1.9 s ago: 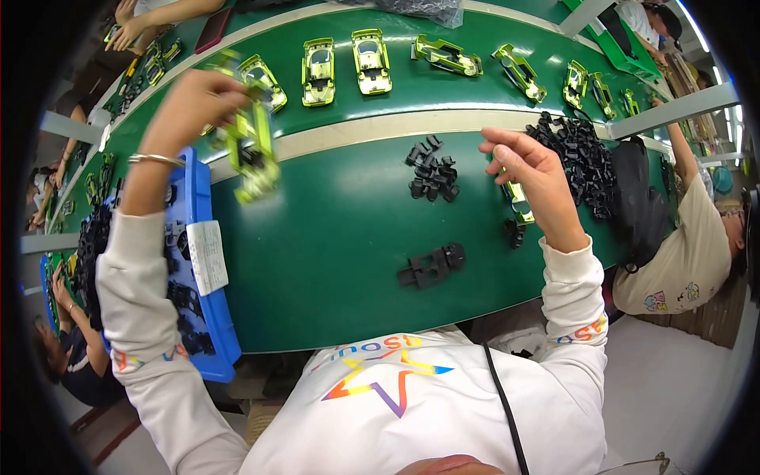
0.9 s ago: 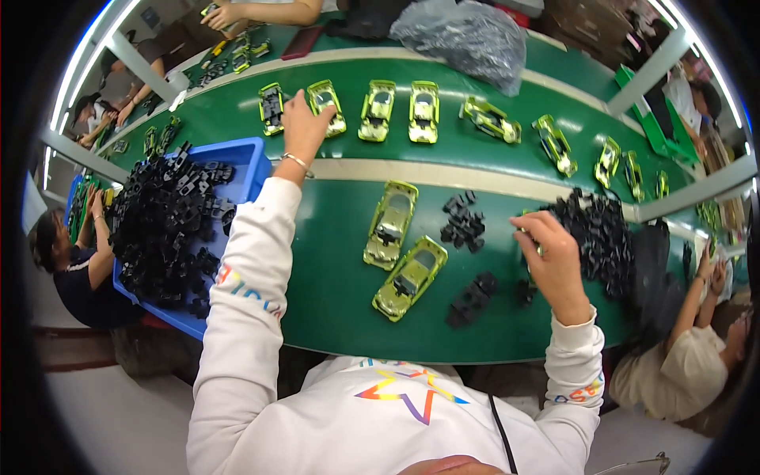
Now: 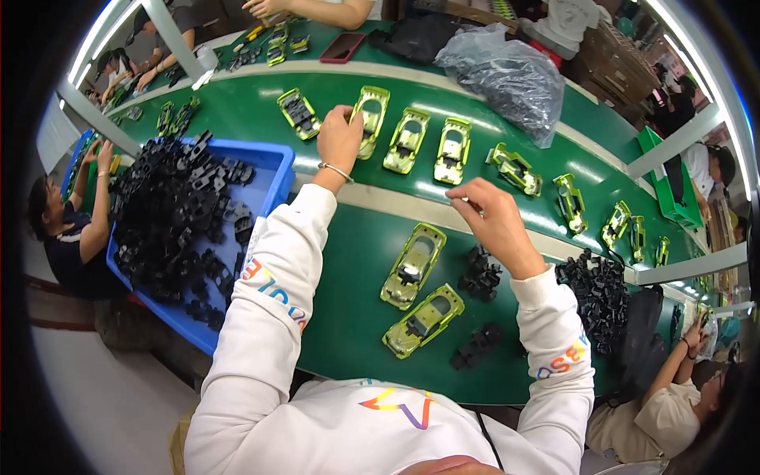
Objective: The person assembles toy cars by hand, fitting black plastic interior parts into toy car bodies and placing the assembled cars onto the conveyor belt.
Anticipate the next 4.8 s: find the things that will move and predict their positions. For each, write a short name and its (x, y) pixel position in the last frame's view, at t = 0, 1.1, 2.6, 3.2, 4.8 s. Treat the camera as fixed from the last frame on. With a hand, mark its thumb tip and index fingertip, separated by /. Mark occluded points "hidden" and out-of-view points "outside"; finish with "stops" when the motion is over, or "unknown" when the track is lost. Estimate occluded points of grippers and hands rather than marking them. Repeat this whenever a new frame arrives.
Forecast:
lime green toy car body: (369, 121) (358, 256) (327, 246) (327, 243) (340, 255)
black plastic car interior: hidden (260, 219) (359, 209) (330, 245) (340, 245)
left hand: (359, 114)/(351, 112) (355, 237)/(358, 220) (299, 234)/(328, 217) (305, 241)/(336, 227) (316, 239)/(352, 227)
right hand: (456, 203)/(454, 198) (267, 220)/(254, 214) (366, 242)/(374, 207) (342, 276)/(344, 246) (349, 279)/(341, 253)

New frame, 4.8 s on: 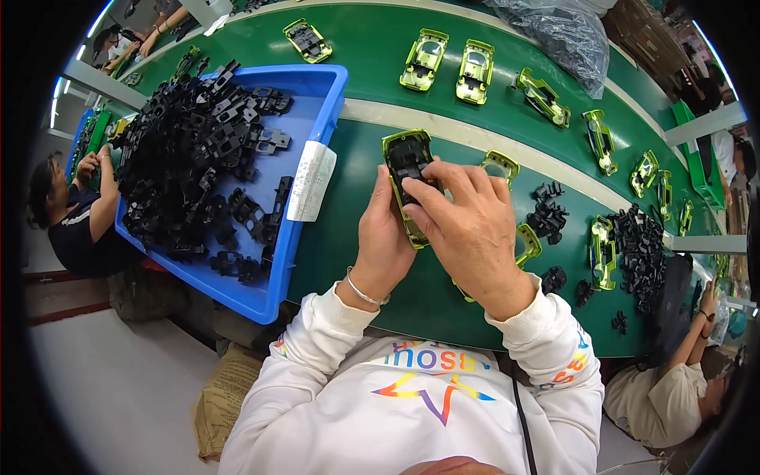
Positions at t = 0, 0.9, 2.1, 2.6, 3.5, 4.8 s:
lime green toy car body: (412, 184) (432, 158) (429, 165) (432, 169) (429, 172) (443, 196)
black plastic car interior: (412, 172) (433, 149) (428, 153) (432, 156) (428, 159) (443, 183)
small black plastic part: hidden (540, 194) hidden hidden hidden (458, 174)
left hand: (378, 167)/(419, 154) (428, 146)/(435, 132) (429, 175)/(403, 125) (425, 173)/(423, 136) (419, 170)/(418, 135) (440, 198)/(434, 154)
right hand: (422, 212)/(415, 180) (545, 196)/(548, 185) (446, 166)/(454, 156) (444, 166)/(446, 170) (444, 177)/(450, 163) (472, 213)/(471, 184)

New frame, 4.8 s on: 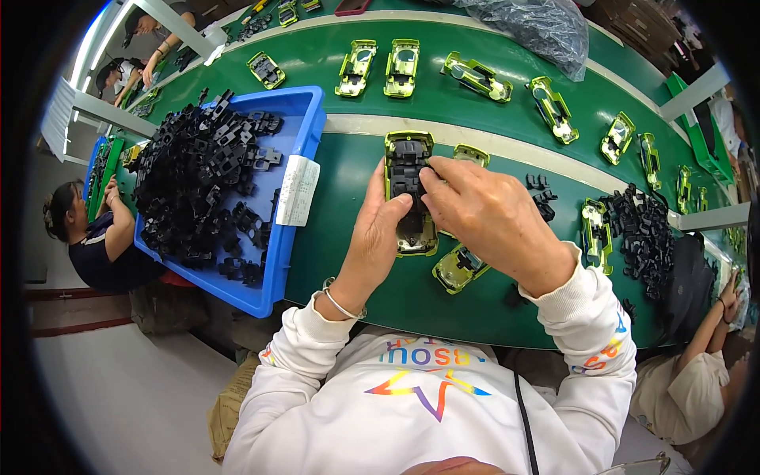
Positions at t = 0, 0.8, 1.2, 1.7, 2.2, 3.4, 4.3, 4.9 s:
lime green toy car body: (411, 192) (427, 198) (424, 198) (420, 205) (414, 200) (258, 66) (268, 70) (268, 70)
lime green toy car body: (356, 68) (356, 68) (356, 68) (356, 68) (356, 68) (356, 68) (379, 57) (564, 221)
lime green toy car body: (401, 68) (401, 68) (401, 68) (401, 68) (401, 68) (401, 68) (423, 81) (588, 241)
lime green toy car body: (476, 77) (476, 77) (476, 77) (476, 77) (476, 77) (476, 77) (450, 73) (432, 71)
black plastic car interior: (410, 180) (425, 186) (422, 186) (418, 192) (413, 186) (259, 64) (263, 66) (266, 68)
small black plastic part: (420, 170) (436, 174) (432, 173) (430, 183) (415, 189) hidden hidden hidden
left hand: (404, 194)/(402, 155) (423, 199)/(419, 161) (420, 198)/(416, 161) (417, 206)/(411, 169) (404, 203)/(401, 159) (259, 60)/(261, 51) (300, 51)/(292, 49) (420, 63)/(401, 67)
right hand: (440, 206)/(433, 178) (455, 215)/(447, 185) (449, 213)/(442, 188) (445, 220)/(439, 199) (428, 199)/(426, 184) (362, 96)/(350, 75) (420, 69)/(406, 63) (588, 241)/(583, 229)

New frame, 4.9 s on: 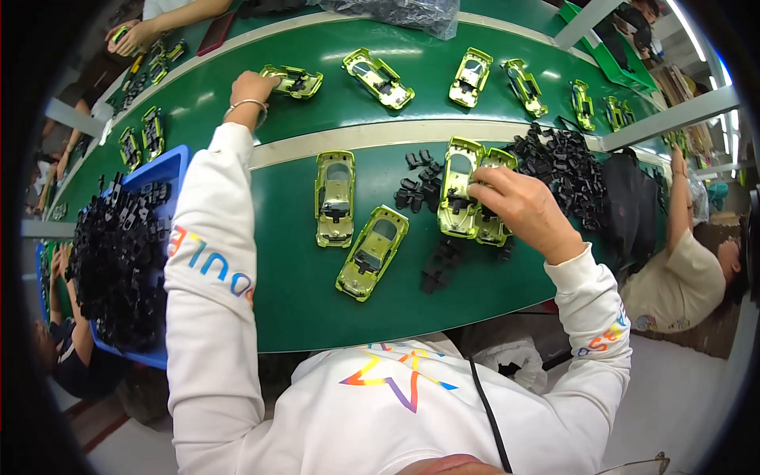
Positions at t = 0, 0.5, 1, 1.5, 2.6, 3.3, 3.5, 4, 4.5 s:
lime green toy car body: (495, 197) (490, 176) hidden hidden (484, 189) stops
lime green toy car body: (292, 81) (288, 76) (275, 209) (295, 230) (293, 216) (266, 216) (266, 216) (261, 218) (275, 213)
black plastic car interior: hidden hidden (165, 228) (175, 225) (299, 208) (263, 217) (264, 216) (262, 217) (270, 212)
left hand: (281, 76)/(266, 86) (259, 83)/(261, 85) (241, 190)/(247, 188) (253, 216)/(259, 203) (237, 199)/(274, 179) (213, 212)/(248, 178) (212, 216)/(248, 178) (221, 218)/(253, 179) (269, 234)/(271, 178)
right hand: (493, 199)/(482, 190) (488, 192)/(472, 184) (247, 190)/(224, 197) (184, 223)/(172, 212) (337, 231)/(310, 187) (301, 240)/(278, 201) (300, 245)/(284, 210) (298, 243)/(283, 216) (308, 248)/(287, 235)

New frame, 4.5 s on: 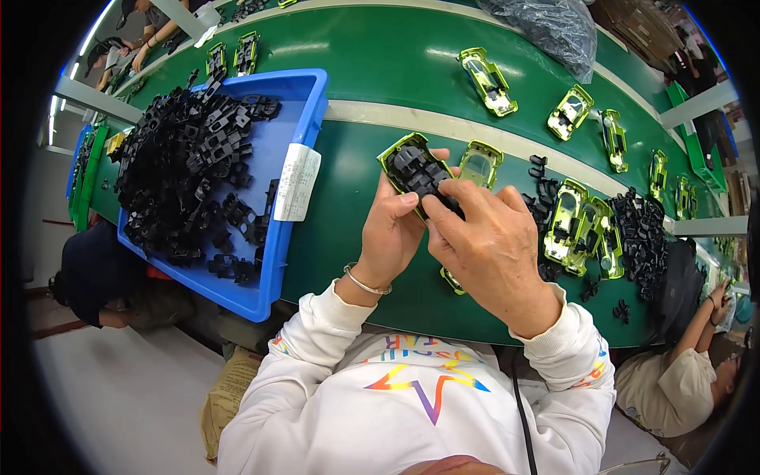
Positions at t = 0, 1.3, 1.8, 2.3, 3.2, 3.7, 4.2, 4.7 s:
lime green toy car body: (419, 178) (428, 173) (443, 177) (464, 200) (452, 194) (408, 88) (379, 35) (364, 37)
lime green toy car body: (488, 82) (488, 82) (488, 82) (488, 82) (488, 82) (488, 82) (488, 82) (451, 78)
black plastic car interior: (420, 175) (420, 164) (435, 165) (461, 187) (451, 180) (403, 81) (378, 32) (364, 35)
small black plastic part: hidden hidden (627, 229) (476, 200) hidden hidden hidden hidden
left hand: (414, 195)/(423, 142) (408, 150)/(423, 134) (422, 152)/(434, 136) (437, 161)/(461, 153) (446, 199)/(437, 141) (396, 83)/(391, 68) (377, 37)/(362, 32) (418, 59)/(408, 63)
right hand: (444, 225)/(433, 204) (627, 235)/(630, 222) (623, 239)/(632, 222) (488, 215)/(485, 195) (463, 201)/(469, 172) (532, 175)/(527, 145) (577, 224)/(575, 209) (573, 260)/(572, 246)

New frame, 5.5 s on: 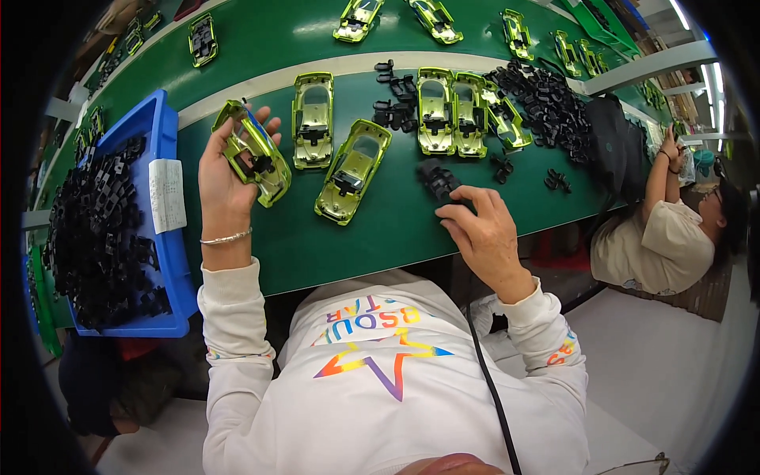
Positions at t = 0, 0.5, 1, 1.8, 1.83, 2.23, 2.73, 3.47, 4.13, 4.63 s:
lime green toy car body: (252, 152) (285, 154) (275, 136) (263, 133) (263, 134) (259, 138) (266, 141) (278, 138) (269, 149) (282, 152)
black plastic car interior: (442, 185) (440, 179) (293, 139) (283, 138) (283, 139) (277, 142) (280, 141) (290, 139) (279, 149) (291, 150)
left hand: (228, 122)/(250, 107) (251, 130)/(289, 111) (246, 144)/(280, 101) (237, 146)/(260, 99) (236, 147)/(261, 100) (249, 154)/(261, 107) (265, 158)/(261, 107) (265, 152)/(270, 104) (250, 157)/(276, 112) (282, 164)/(281, 125)
right hand: (446, 226)/(446, 210) (459, 203)/(458, 173) (316, 174)/(307, 125) (305, 178)/(296, 126) (306, 178)/(297, 127) (310, 178)/(292, 136) (314, 184)/(293, 140) (328, 181)/(306, 141) (312, 194)/(285, 151) (323, 192)/(300, 135)

